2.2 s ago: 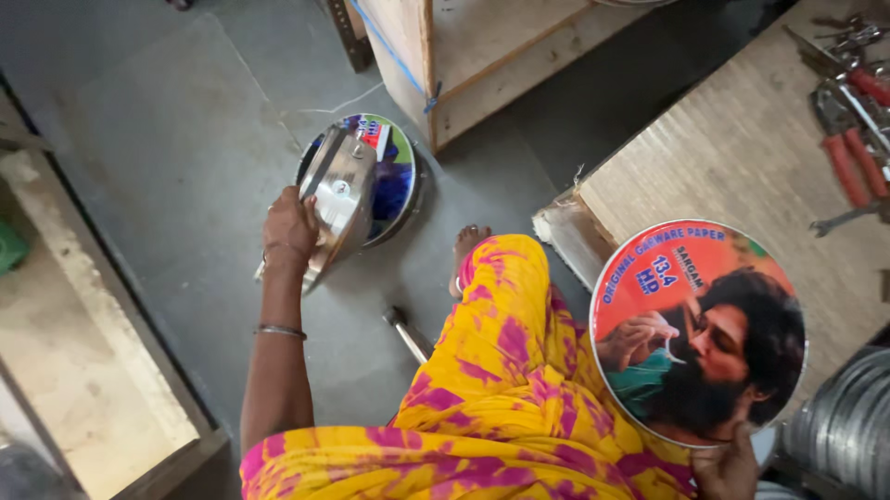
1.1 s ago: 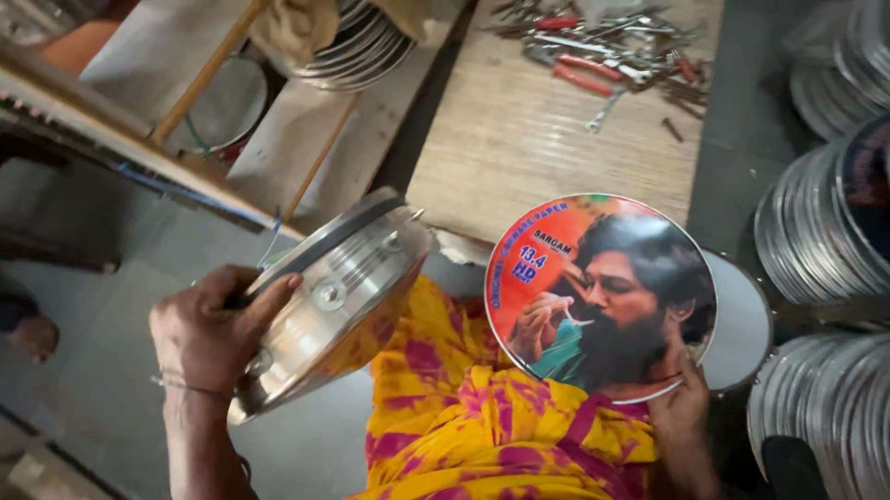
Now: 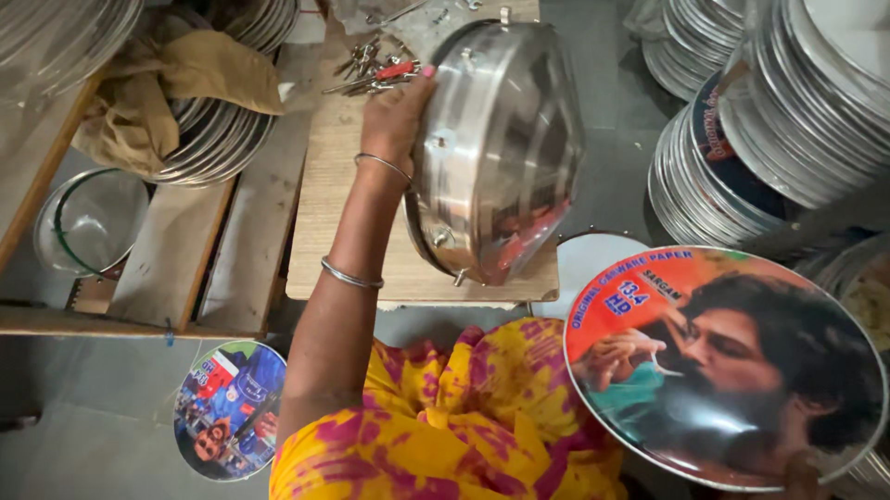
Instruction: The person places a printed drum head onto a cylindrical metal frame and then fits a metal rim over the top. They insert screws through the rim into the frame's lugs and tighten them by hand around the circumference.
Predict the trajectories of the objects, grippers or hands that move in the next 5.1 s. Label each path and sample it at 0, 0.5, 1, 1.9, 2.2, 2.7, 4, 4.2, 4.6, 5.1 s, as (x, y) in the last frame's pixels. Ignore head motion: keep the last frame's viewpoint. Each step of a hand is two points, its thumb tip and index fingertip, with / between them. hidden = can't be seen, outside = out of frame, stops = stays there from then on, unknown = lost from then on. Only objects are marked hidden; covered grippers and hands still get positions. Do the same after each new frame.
orange printed drum head with bearded man: (726, 367) (725, 346) (700, 345) (720, 333) (716, 334) (728, 340) (729, 346) (729, 347) (732, 346) (736, 351)
steel bowl-shaped drum frame: (494, 153) (438, 165) (436, 201) (478, 95) (478, 96) (429, 85) (435, 90) (444, 99) (453, 133) (409, 191)
thin dark metal rim: (442, 146) (436, 174) (435, 206) (476, 118) (477, 124) (437, 104) (423, 110) (413, 109) (426, 128) (409, 188)
left hand: (429, 72)/(433, 98) (326, 155)/(341, 160) (336, 223)/(355, 219) (380, 91)/(399, 81) (387, 84)/(401, 86) (330, 124)/(340, 106) (360, 34)/(370, 55) (388, 18)/(379, 30) (472, 71)/(449, 59) (456, 259)/(464, 241)
right hand: (799, 416)/(777, 374) (785, 398)/(765, 356) (787, 396)/(767, 348) (825, 400)/(791, 346) (815, 400)/(779, 341) (823, 407)/(798, 360) (832, 412)/(795, 364) (822, 411)/(797, 369) (826, 417)/(808, 380) (832, 417)/(798, 357)

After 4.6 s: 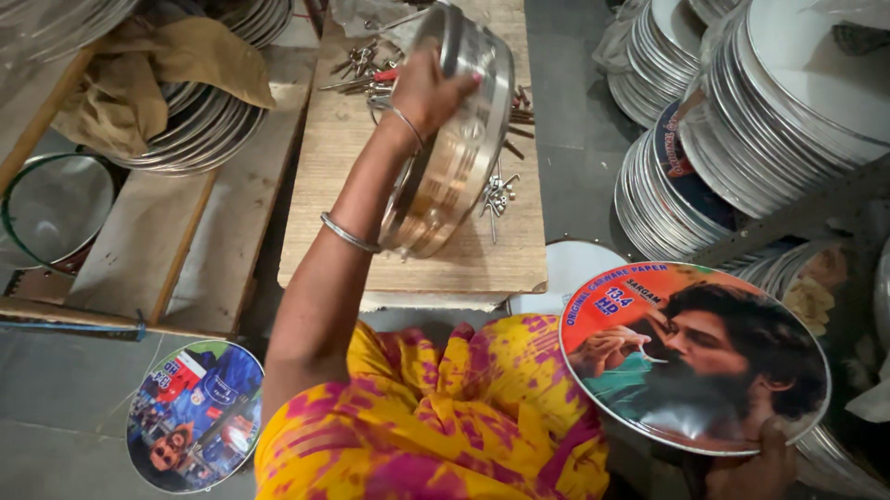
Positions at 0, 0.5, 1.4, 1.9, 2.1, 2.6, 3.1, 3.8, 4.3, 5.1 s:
orange printed drum head with bearded man: (695, 357) (703, 360) (426, 191) (245, 218) (281, 232) (264, 253) (268, 257) (245, 256) (245, 190) (275, 175)
steel bowl-shaped drum frame: (448, 136) (397, 189) (394, 197) stops
thin dark metal rim: (421, 128) (399, 185) (388, 191) (381, 194) (381, 194) (381, 194) (381, 194) (381, 194) (381, 194) (404, 213)
left hand: (474, 76)/(452, 62) (441, 260)/(451, 242) (344, 331)/(353, 284) (222, 342)/(223, 322) (239, 335)/(234, 310) (235, 353)/(236, 331) (236, 357)/(238, 338) (217, 346)/(210, 320) (216, 311)/(219, 301) (232, 238)/(257, 213)
right hand: (777, 424)/(761, 391) (783, 423)/(754, 368) (546, 247)/(534, 222) (420, 215)/(424, 220) (431, 242)/(437, 240) (453, 181)/(454, 180) (430, 160)/(432, 163) (517, 149)/(520, 153) (521, 127)/(515, 123) (514, 201)/(509, 203)

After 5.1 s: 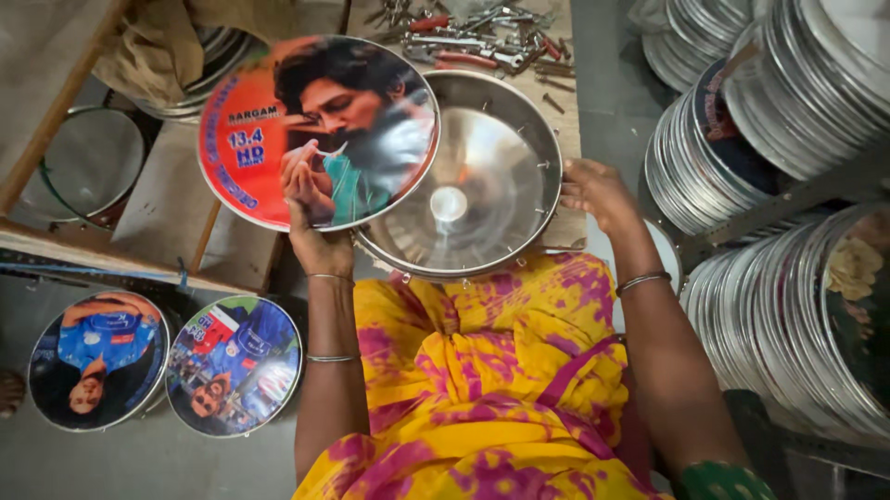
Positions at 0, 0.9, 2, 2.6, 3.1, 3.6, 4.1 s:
orange printed drum head with bearded man: (320, 133) (271, 54) (443, 171) stops
steel bowl-shaped drum frame: (456, 176) (456, 176) (456, 176) (456, 176) (456, 176) (456, 176) (444, 193)
thin dark metal rim: (453, 174) (463, 100) (681, 96) (603, 106) (463, 157) (447, 175) (448, 173)
left hand: (283, 198)/(305, 173) (236, 153)/(247, 121) (374, 225)/(348, 217) (361, 206)/(319, 188) (332, 180)/(314, 153) (336, 188)/(325, 168) (339, 191)/(328, 171)
right hand: (568, 161)/(558, 164) (601, 88)/(600, 87) (880, 195)/(847, 230) (874, 191)/(850, 139) (612, 144)/(602, 133) (565, 168)/(566, 155) (564, 166)/(564, 151)

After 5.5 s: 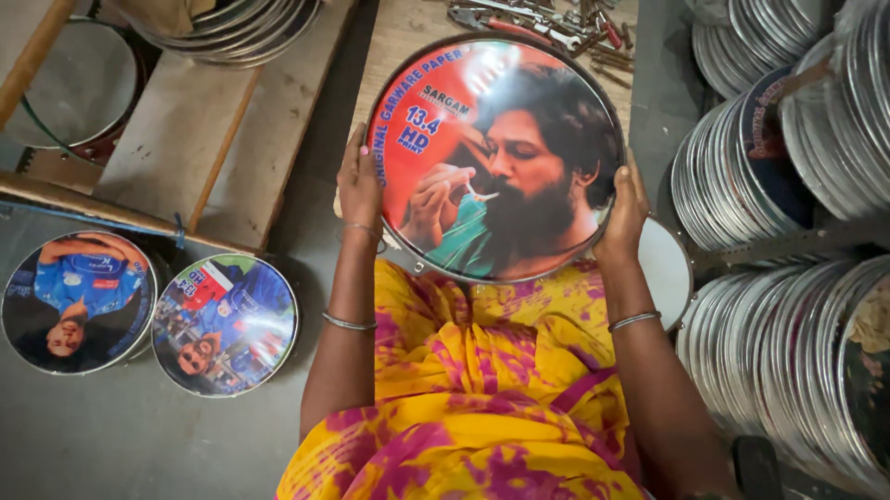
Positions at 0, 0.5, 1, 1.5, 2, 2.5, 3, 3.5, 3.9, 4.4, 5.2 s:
orange printed drum head with bearded man: (496, 157) (494, 160) (498, 158) (503, 151) (497, 158) (487, 139) (475, 144) (472, 141) (471, 140) (477, 141) (469, 129)
steel bowl-shaped drum frame: (494, 192) (494, 191) (497, 192) (504, 182) (498, 191) (488, 171) (473, 174) (468, 169) (468, 166) (475, 167) (470, 157)
thin dark metal rim: (496, 157) (494, 161) (497, 157) (504, 148) (498, 154) (487, 137) (474, 143) (470, 141) (470, 139) (476, 141) (469, 129)
left hand: (364, 149)/(363, 127) (362, 154)/(359, 131) (333, 166)/(348, 152) (406, 255)/(422, 242) (408, 262)/(420, 246) (371, 220)/(405, 212) (376, 230)/(396, 215) (379, 220)/(405, 210) (396, 225)/(386, 209) (414, 238)/(405, 222) (414, 243)/(401, 228)
right hand: (622, 170)/(616, 147) (623, 167)/(620, 146) (627, 171)/(621, 150) (613, 201)/(584, 182) (587, 224)/(566, 194) (571, 224)/(547, 219) (550, 240)/(559, 218) (527, 252)/(550, 231) (571, 223)/(561, 216) (589, 182)/(584, 185) (577, 240)/(575, 236)

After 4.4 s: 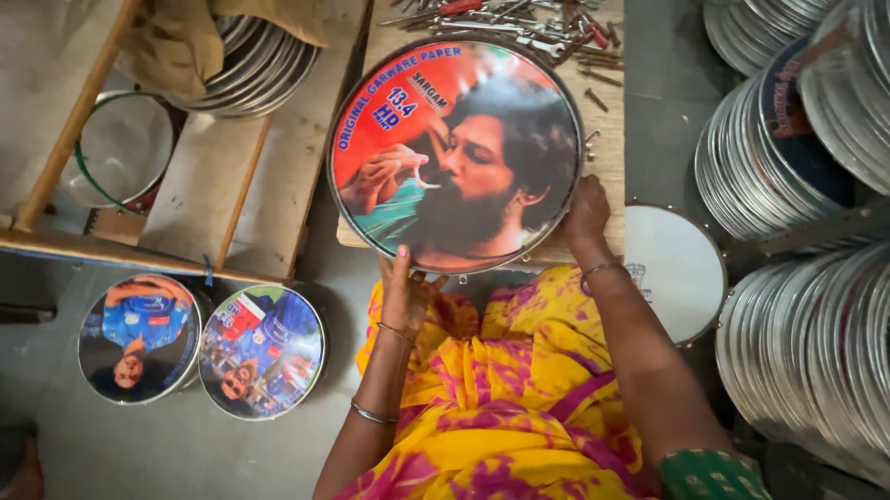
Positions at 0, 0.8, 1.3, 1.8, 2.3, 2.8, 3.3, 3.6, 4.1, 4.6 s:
silver screw: hidden (573, 224) (495, 260) (476, 263) stops
left hand: (402, 251)/(397, 236) (403, 256)/(396, 243) (434, 277)/(442, 273) (474, 281)/(465, 259) (484, 266)/(476, 247) (478, 270)/(471, 254) (477, 274)/(473, 257) (480, 266)/(473, 252) stops
right hand: (581, 182)/(577, 185) (562, 240)/(560, 236) (493, 266)/(489, 258) (492, 268)/(487, 261) (495, 269)/(496, 263) (605, 190)/(606, 186) (592, 166)/(594, 162) (561, 240)/(568, 236) (494, 276)/(486, 268) (491, 275)/(480, 272)

